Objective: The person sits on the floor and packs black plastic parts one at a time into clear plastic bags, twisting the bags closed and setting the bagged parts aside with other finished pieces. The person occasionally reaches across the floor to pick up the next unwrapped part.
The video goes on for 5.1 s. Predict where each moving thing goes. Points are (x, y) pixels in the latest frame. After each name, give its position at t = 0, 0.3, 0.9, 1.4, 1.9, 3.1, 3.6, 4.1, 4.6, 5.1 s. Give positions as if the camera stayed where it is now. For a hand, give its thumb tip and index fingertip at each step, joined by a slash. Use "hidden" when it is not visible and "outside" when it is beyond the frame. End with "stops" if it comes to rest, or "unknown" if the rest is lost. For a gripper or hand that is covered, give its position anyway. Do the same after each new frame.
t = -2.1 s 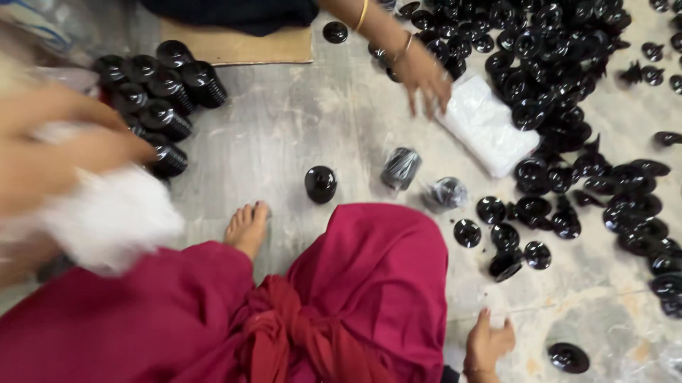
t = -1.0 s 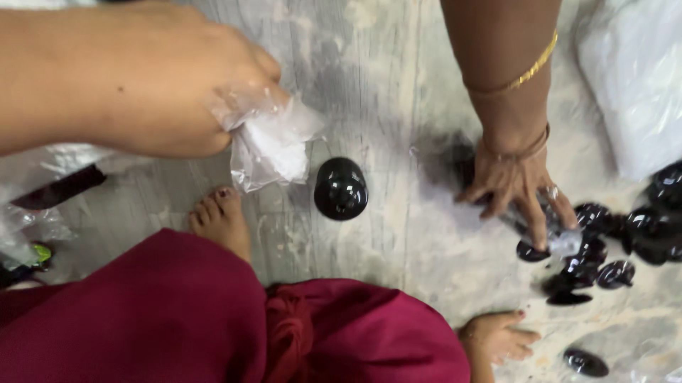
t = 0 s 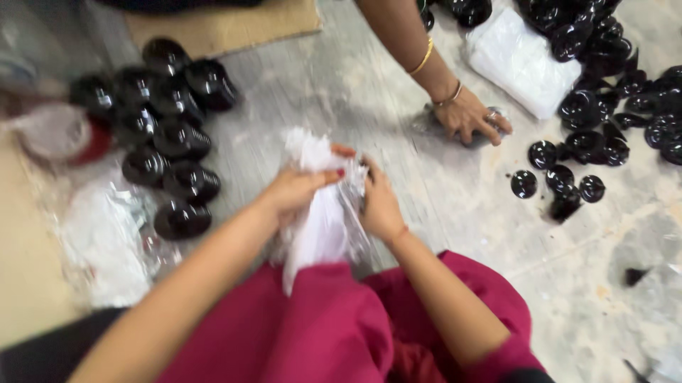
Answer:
bunch of clear plastic bags: (320, 218) (334, 222) (326, 237) (332, 244) (316, 253) (321, 235) (329, 206) (331, 234) (291, 235) (326, 236)
stack of black plastic discs: (360, 191) (360, 191) (360, 191) (360, 191) (360, 191) (360, 191) (361, 203) (364, 246) (368, 252) (359, 257)
single clear plastic bag: hidden (370, 202) (362, 216) (366, 230) (376, 237) (356, 208) (362, 208) (365, 244) (365, 249) (361, 255)
left hand: (342, 174)/(351, 157) (346, 184)/(354, 163) (334, 187)/(336, 180) (342, 186)/(351, 185) (326, 214)/(324, 214) (343, 181)/(341, 188) (327, 218)/(340, 208) (336, 245)/(359, 234) (340, 259)/(355, 257) (337, 245)/(344, 230)
right hand: (354, 202)/(352, 165) (391, 189)/(382, 173) (389, 191)/(386, 191) (393, 193)/(387, 191) (399, 208)/(400, 205) (378, 188)/(367, 189) (387, 226)/(382, 222) (386, 225)/(376, 224) (366, 236)/(366, 234) (385, 267)/(384, 258)

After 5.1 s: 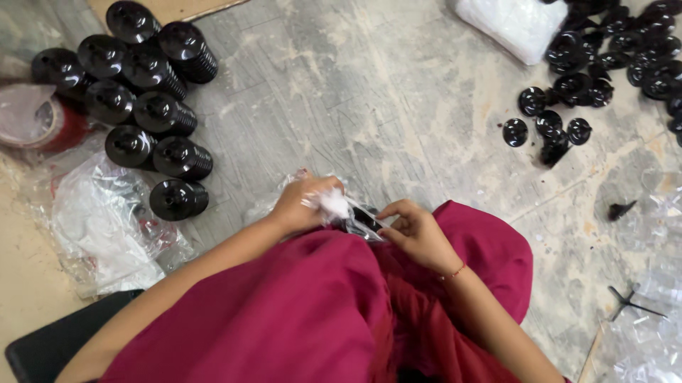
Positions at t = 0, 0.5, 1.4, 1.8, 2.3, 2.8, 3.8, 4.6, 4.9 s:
bunch of clear plastic bags: (325, 204) (329, 183) (320, 175) (321, 191) (309, 194) (311, 201) (313, 198) (311, 201) (308, 201)
stack of black plastic discs: (360, 221) (375, 184) (354, 193) (366, 188) (346, 186) (349, 204) (353, 194) (342, 209) (341, 210)
single clear plastic bag: (361, 219) (373, 185) (357, 188) (366, 184) (348, 181) (349, 200) (351, 193) (341, 206) (340, 207)
left hand: (337, 212)/(342, 197) (333, 193)/(342, 172) (347, 174)/(346, 169) (333, 194)/(340, 180) (328, 178)/(334, 172) (342, 200)/(355, 199) (341, 200)/(351, 184) (325, 206)/(329, 189) (324, 207)/(332, 194)
right hand: (386, 228)/(384, 219) (402, 187)/(396, 176) (379, 191)/(379, 175) (392, 196)/(387, 190) (374, 165)/(372, 165) (365, 184)/(366, 183) (361, 193)/(359, 187) (354, 196)/(342, 181) (351, 189)/(344, 183)

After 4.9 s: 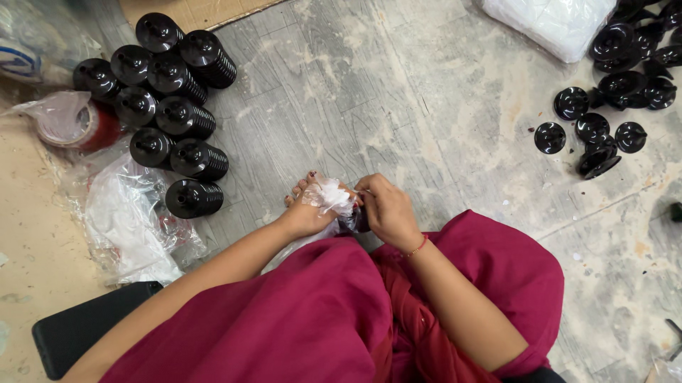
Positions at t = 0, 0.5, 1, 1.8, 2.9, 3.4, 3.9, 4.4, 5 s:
bunch of clear plastic bags: (326, 204) (323, 207) (317, 211) (328, 213) (269, 179) (333, 199) (314, 209) (312, 212) (319, 208)
stack of black plastic discs: (357, 215) (357, 215) (354, 204) (360, 190) (364, 206) (362, 203) (346, 193) (349, 191) (354, 186)
single clear plastic bag: (356, 212) (356, 211) (353, 200) (359, 190) (363, 199) (362, 197) (354, 196) (351, 190) (356, 184)
left hand: (341, 212)/(351, 199) (344, 204)/(353, 199) (346, 194)/(353, 188) (343, 202)/(347, 192) (330, 189)/(336, 181) (349, 202)/(360, 182) (337, 191)/(344, 183) (331, 178)/(336, 173) (340, 179)/(348, 182)
right hand: (366, 195)/(359, 187) (369, 192)/(366, 187) (366, 199)/(357, 197) (357, 200)/(352, 192) (378, 186)/(376, 187) (371, 184)/(364, 189) (369, 210)/(373, 193) (370, 197)/(368, 193) (379, 189)/(374, 183)

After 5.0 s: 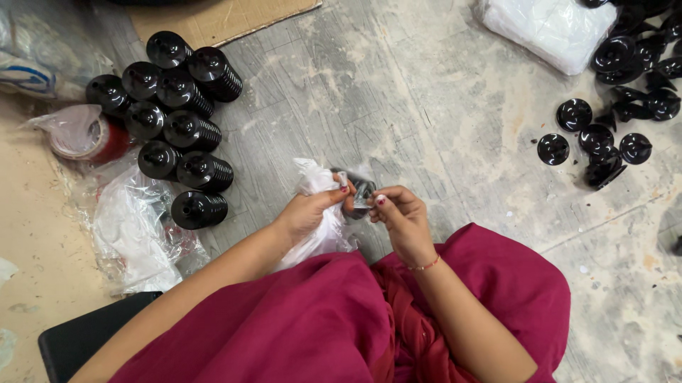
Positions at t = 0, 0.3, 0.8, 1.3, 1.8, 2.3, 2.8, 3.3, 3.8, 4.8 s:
bunch of clear plastic bags: (322, 218) (334, 208) (330, 212) (328, 216) (324, 227) (322, 228) (321, 223) (295, 195) stops
stack of black plastic discs: (357, 197) (364, 218) (362, 203) (360, 213) (357, 210) (367, 226) (365, 234) (367, 231) (368, 229) (368, 242)
single clear plastic bag: (359, 195) (365, 212) (362, 204) (359, 210) (356, 207) (363, 225) (363, 229) (365, 226) (366, 225) (367, 237)
left hand: (343, 190)/(351, 193) (353, 213)/(350, 213) (355, 217)/(360, 203) (350, 221)/(356, 215) (347, 200)/(354, 197) (350, 216)/(354, 209) (350, 215)/(351, 206) (345, 204)/(346, 204) (349, 208)/(346, 212) (343, 210)/(339, 215)
right hand: (382, 200)/(377, 194) (373, 207)/(367, 202) (372, 210)/(368, 203) (371, 207)/(363, 190) (368, 203)/(362, 197) (355, 223)/(351, 210) (363, 224)/(362, 226) (363, 213)/(355, 206) (368, 207)/(364, 205) (363, 215)/(359, 203)

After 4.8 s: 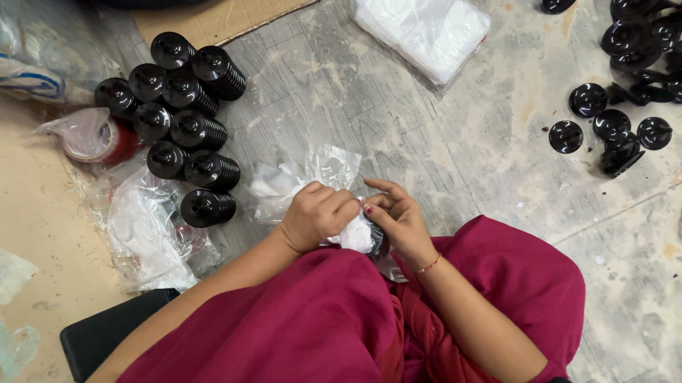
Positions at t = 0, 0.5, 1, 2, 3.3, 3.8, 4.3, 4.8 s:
bunch of clear plastic bags: (304, 191) (305, 192) (303, 192) (312, 193) (332, 205) (324, 218) (320, 220) (320, 202)
stack of black plastic discs: (376, 236) (375, 230) (370, 231) (374, 234) (360, 218) (361, 226) (368, 217) (366, 215)
single clear plastic bag: (375, 231) (374, 223) (370, 226) (374, 228) (360, 215) (361, 222) (365, 216) (367, 214)
left hand: (350, 205)/(345, 209) (357, 208)/(352, 213) (354, 210)/(349, 214) (354, 212)/(355, 211) (356, 216)/(356, 204) (353, 209)/(358, 206) (348, 207)/(351, 202) (345, 217)/(355, 194)
right hand: (371, 209)/(366, 198) (384, 200)/(382, 188) (373, 207)/(365, 201) (371, 206)/(366, 208) (368, 209)/(363, 207) (369, 206)/(365, 202) (361, 221)/(363, 198) (358, 223)/(359, 198)

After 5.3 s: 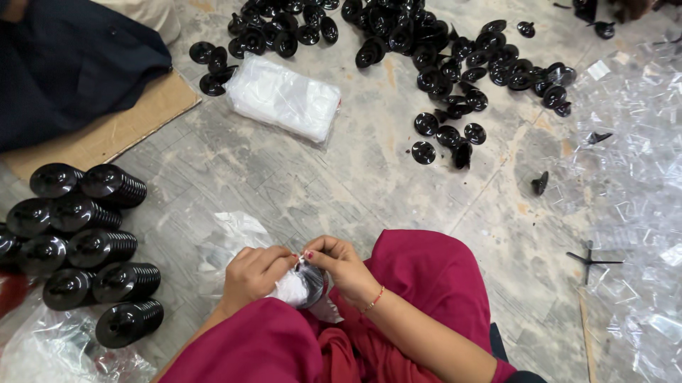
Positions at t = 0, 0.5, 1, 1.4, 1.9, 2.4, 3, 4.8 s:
bunch of clear plastic bags: (261, 261) (264, 265) (259, 267) (229, 253) (246, 256) (255, 252) (258, 247) (113, 203)
stack of black plastic discs: (309, 285) (320, 272) (199, 59) stops
single clear plastic bag: (309, 281) (321, 269) (199, 61) stops
left hand: (290, 274)/(292, 260) (281, 266)/(284, 248) (276, 271)/(281, 256) (245, 253)/(252, 242) (264, 256)/(265, 238) (269, 260)/(270, 246) (268, 253)/(259, 218) (25, 124)/(40, 108)
right hand: (311, 252)/(308, 254) (328, 249)/(330, 248) (303, 239)/(302, 233) (271, 328)/(279, 325) (316, 342)/(318, 336) (272, 357)/(269, 350) (316, 330)/(306, 319) (222, 274)/(215, 253)

